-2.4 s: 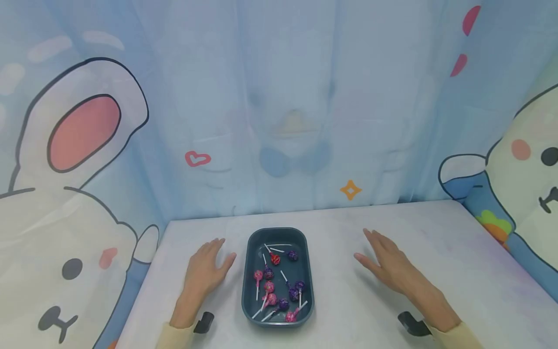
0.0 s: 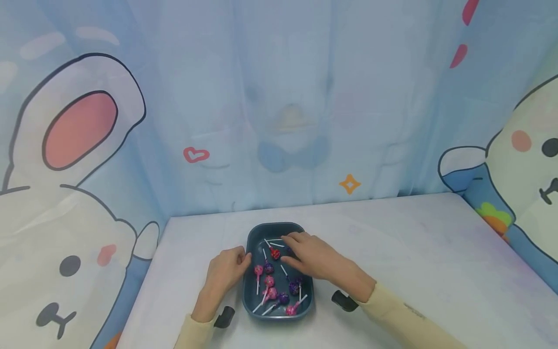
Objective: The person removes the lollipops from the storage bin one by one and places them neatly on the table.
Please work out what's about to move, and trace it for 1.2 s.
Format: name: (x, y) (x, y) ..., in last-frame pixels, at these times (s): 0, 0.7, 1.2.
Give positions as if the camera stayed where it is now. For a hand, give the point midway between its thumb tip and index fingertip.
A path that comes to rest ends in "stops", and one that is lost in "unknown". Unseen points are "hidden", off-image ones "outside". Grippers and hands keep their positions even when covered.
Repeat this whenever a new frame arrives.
right hand: (298, 247) (288, 261) (283, 263)

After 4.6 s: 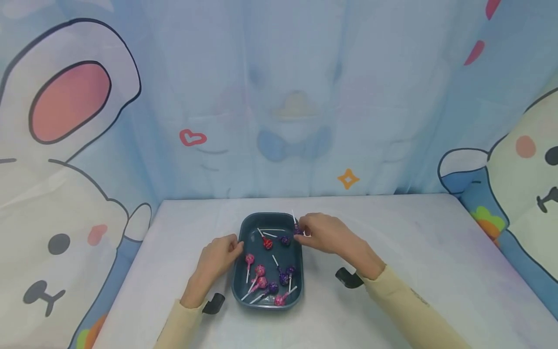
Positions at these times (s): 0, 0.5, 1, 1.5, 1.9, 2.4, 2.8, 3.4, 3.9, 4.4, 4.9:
purple lollipop: (298, 231) (312, 235) (317, 243) (318, 246) (317, 246) (319, 250) (319, 250) (319, 250) (319, 250) (319, 250) hidden
right hand: (313, 236) (328, 240) (333, 247) (334, 250) (333, 250) (330, 240) (328, 236) (321, 231) (311, 229) (300, 229) (288, 238)

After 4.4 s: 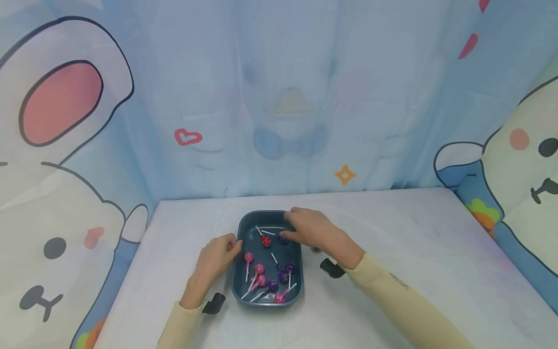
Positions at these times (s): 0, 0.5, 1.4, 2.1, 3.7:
right hand: (298, 226) (286, 236) (281, 238) (281, 239) (290, 238)

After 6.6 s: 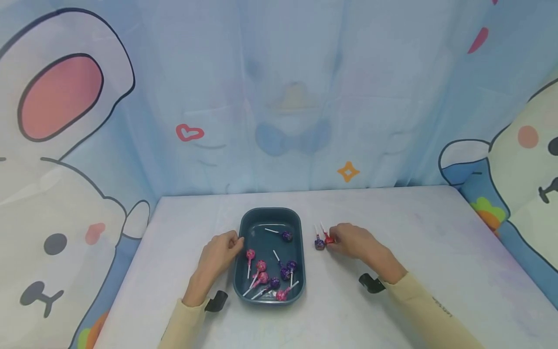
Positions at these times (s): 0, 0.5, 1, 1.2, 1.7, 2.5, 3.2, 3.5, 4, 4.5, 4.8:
right hand: (344, 243) (343, 243) (343, 243) (344, 243) (346, 230) (332, 223) (307, 226) (297, 229) (296, 234) stops

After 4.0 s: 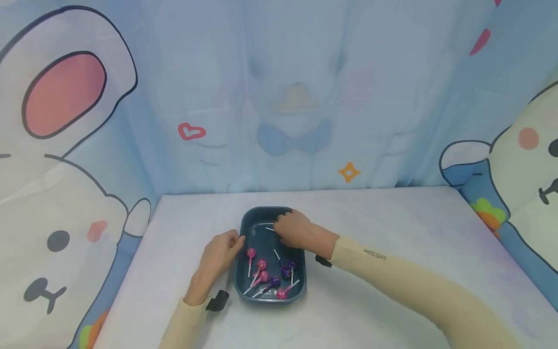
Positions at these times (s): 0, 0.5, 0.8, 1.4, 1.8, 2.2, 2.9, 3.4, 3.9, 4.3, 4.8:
purple lollipop: hidden hidden hidden (284, 239) (281, 236) (282, 240) (284, 236) (288, 231) (296, 227) (307, 225) (325, 224)
right hand: (296, 233) (297, 235) (298, 234) (299, 233) (297, 232) (298, 236) (298, 234) (301, 230) (310, 229) (321, 229) (338, 229)

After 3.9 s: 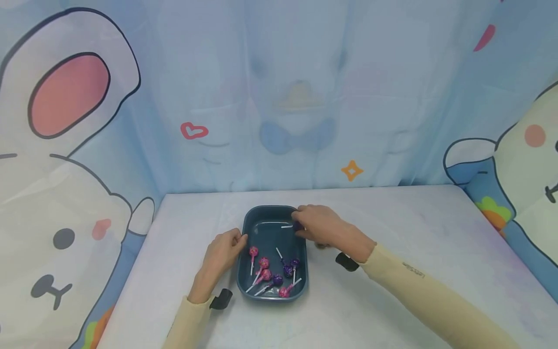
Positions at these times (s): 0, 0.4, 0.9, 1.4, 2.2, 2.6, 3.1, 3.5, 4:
purple lollipop: (297, 226) (309, 224) (327, 223) (341, 233) (339, 236) (339, 237) (339, 236) (339, 236) hidden
right hand: (312, 228) (323, 228) (340, 228) (353, 236) (352, 240) (352, 240) (350, 233) (346, 229) (339, 224)

